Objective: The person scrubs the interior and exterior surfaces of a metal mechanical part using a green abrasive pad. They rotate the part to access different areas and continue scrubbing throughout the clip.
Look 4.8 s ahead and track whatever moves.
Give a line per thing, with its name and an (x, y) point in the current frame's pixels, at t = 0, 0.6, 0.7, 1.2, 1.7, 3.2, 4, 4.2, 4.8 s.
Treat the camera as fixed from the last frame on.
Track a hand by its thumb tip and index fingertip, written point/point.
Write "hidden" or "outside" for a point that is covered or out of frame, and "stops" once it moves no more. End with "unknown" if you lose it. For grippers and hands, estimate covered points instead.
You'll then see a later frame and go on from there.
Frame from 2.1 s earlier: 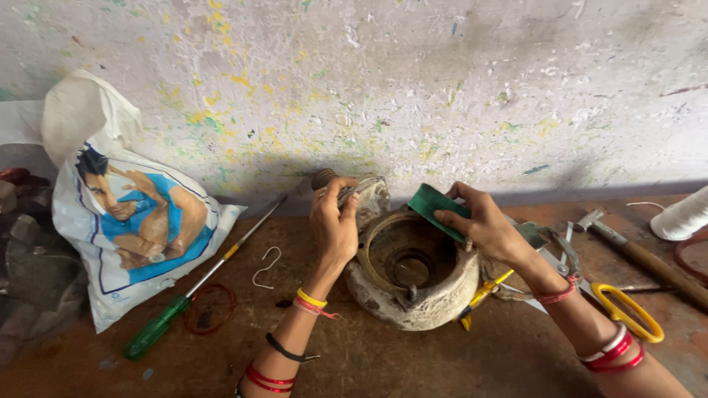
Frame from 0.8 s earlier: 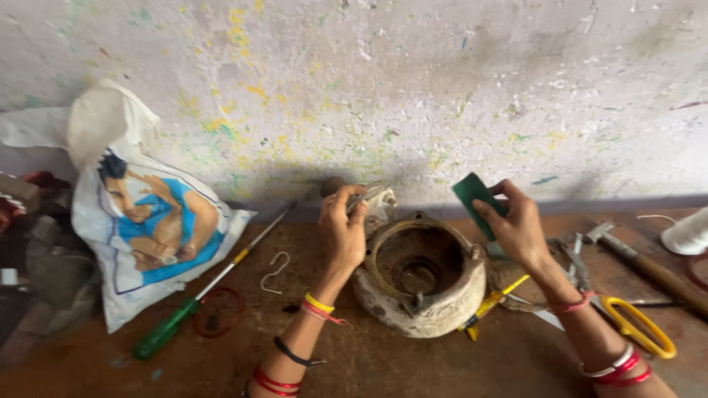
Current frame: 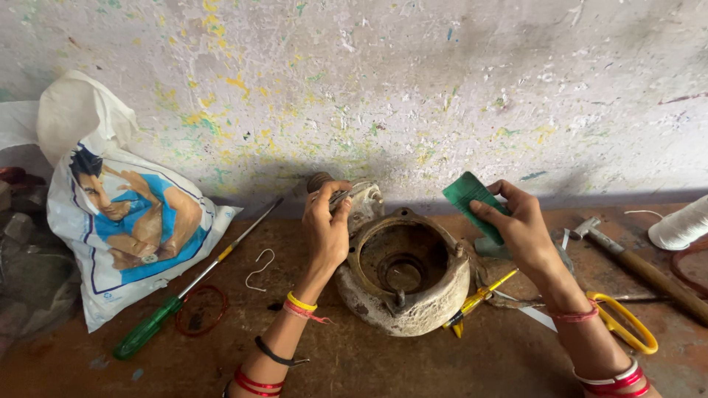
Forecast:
round metal pump casing: (402, 269) (405, 270) (406, 270) (405, 272) (406, 270) (417, 246) stops
green abrasive pad: (476, 206) (466, 223) (472, 233) (474, 240) (463, 221) (499, 170) (469, 205) (465, 207) (451, 207)
left hand: (349, 200)/(347, 189) (350, 202)/(348, 190) (350, 201)/(348, 189) (350, 201)/(348, 190) (352, 201)/(349, 191) (345, 231)/(324, 205) (445, 198)/(437, 188) (444, 198)/(437, 193) (430, 168)/(427, 165)
right hand: (470, 205)/(470, 203) (469, 237)/(473, 204) (470, 239)/(472, 205) (472, 240)/(472, 210) (465, 230)/(467, 202) (500, 167)/(494, 170) (479, 224)/(471, 200) (476, 223)/(465, 200) (484, 215)/(472, 205)

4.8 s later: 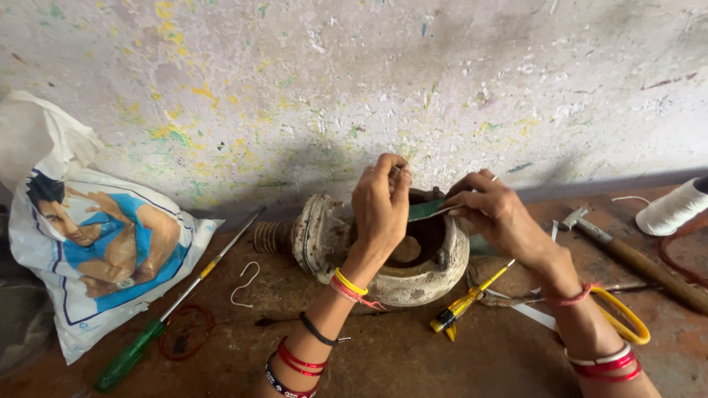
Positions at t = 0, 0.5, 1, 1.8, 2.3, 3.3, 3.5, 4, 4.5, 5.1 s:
green abrasive pad: (431, 209) (436, 207) (449, 233) (449, 232) (445, 233) (446, 236) (447, 219) (443, 235) (450, 221) (445, 228)
left hand: (408, 171)/(405, 168) (417, 175)/(415, 178) (430, 181)/(425, 182) (427, 183)/(423, 183) (426, 180)/(422, 181) (429, 179)/(424, 184) (427, 178)/(422, 180) (425, 174)/(421, 175) (426, 180)/(421, 182) (427, 178)/(423, 182)
right hand: (465, 215)/(452, 206) (463, 218)/(447, 207) (496, 244)/(449, 225) (486, 230)/(437, 220) (497, 256)/(450, 233) (478, 255)/(439, 236) (483, 247)/(442, 227) (488, 248)/(439, 227) (488, 261)/(445, 234) (477, 247)/(444, 231)

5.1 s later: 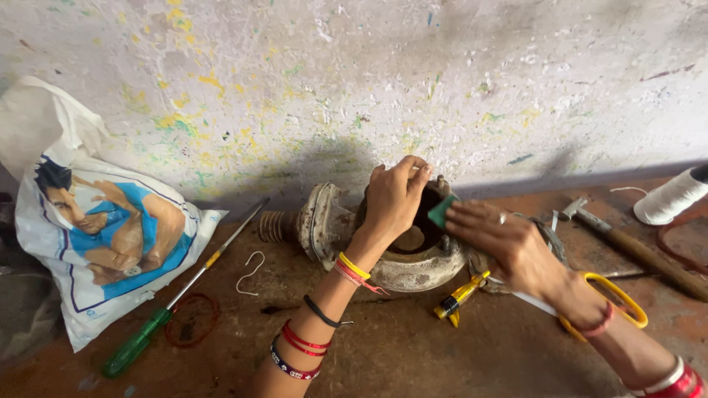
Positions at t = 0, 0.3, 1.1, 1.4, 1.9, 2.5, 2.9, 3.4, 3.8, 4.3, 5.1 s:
round metal pump casing: (402, 234) (402, 236) (403, 234) (401, 234) (405, 236) (409, 238) (406, 222) (398, 220) (394, 212) stops
green abrasive pad: (450, 216) (450, 226) (458, 200) (450, 208) (508, 214) (517, 223) (517, 173) (496, 158) (438, 215) (430, 208) (428, 205)
left hand: (432, 167)/(428, 171) (428, 167)/(426, 169) (429, 169)/(424, 172) (429, 170)/(426, 171) (382, 150)/(376, 155) (368, 173)/(358, 181) (365, 188)/(327, 202) (370, 178)/(330, 157) (395, 180)/(363, 151) (389, 184)/(358, 149) (388, 185)/(360, 149)
right hand: (481, 234)/(450, 218) (482, 231)/(445, 218) (491, 232)/(452, 210) (497, 232)/(452, 210) (504, 227)/(503, 214) (500, 233)/(498, 222) (498, 185)/(501, 172) (481, 170)/(476, 143) (447, 234)/(429, 207) (466, 235)/(420, 215) (464, 233)/(422, 219)

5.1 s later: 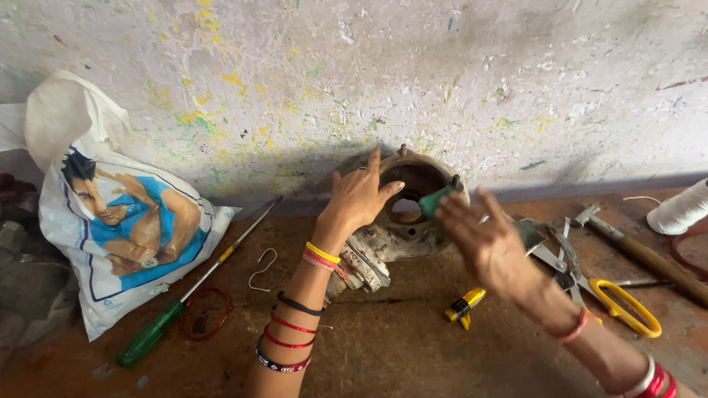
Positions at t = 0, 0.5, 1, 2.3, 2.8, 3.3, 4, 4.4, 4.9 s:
green abrasive pad: (440, 207) (432, 212) (427, 221) (400, 241) (392, 239) (391, 234) (376, 214) (374, 224) (375, 230)
left hand: (400, 186)/(373, 150) (402, 186)/(372, 154) (401, 187)/(375, 157) (385, 159)/(357, 144) (390, 163)/(362, 146) (392, 162)/(365, 145) (383, 156)/(356, 139) (386, 160)/(360, 142) (388, 160)/(361, 143)
right hand: (476, 235)/(434, 220) (466, 238)/(426, 217) (448, 248)/(423, 220) (419, 276)/(393, 238) (405, 276)/(386, 233) (397, 267)/(381, 226) (383, 245)/(372, 214) (385, 256)/(372, 222) (389, 258)/(374, 227)

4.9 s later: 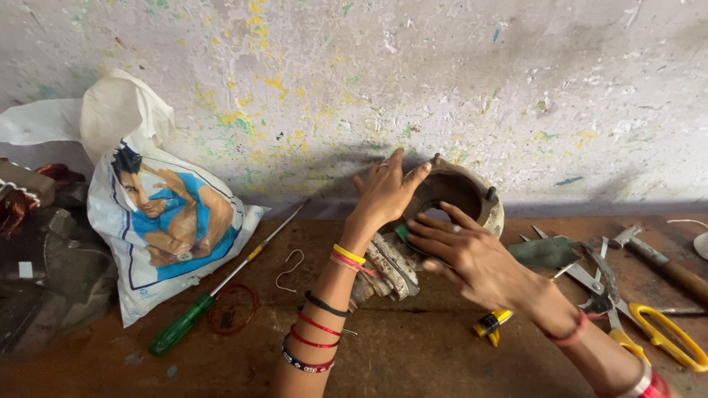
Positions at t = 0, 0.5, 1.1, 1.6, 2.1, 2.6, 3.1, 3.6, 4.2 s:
green abrasive pad: (412, 237) (430, 246) (435, 246) (432, 245) (430, 245) (416, 240) (408, 234) (455, 235) (471, 221)
right hand: (424, 266)/(410, 234) (443, 280)/(427, 245) (450, 281)/(434, 242) (448, 284)/(431, 245) (447, 280)/(427, 245) (434, 273)/(419, 240) (428, 270)/(416, 234) (463, 267)/(452, 236) (472, 258)/(465, 228)

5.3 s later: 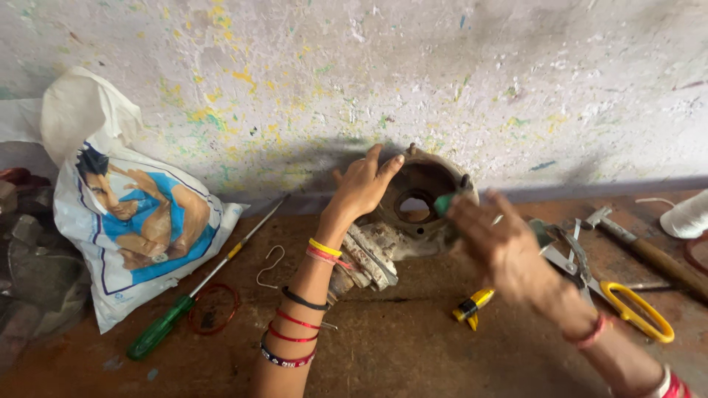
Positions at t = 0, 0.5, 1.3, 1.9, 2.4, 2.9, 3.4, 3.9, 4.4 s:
green abrasive pad: (448, 206) (455, 208) (456, 206) (430, 223) (445, 207) (434, 215) (423, 233) (422, 227) (417, 222)
left hand: (396, 160)/(375, 146) (385, 172)/(359, 118) (404, 183)/(384, 159) stops
right hand: (459, 248)/(444, 224) (458, 242)/(444, 215) (461, 240)/(447, 214) (441, 248)/(435, 218) (440, 249)/(431, 218) (447, 244)/(434, 220) (449, 245)/(427, 223) (436, 251)/(424, 223) (428, 256)/(415, 226)

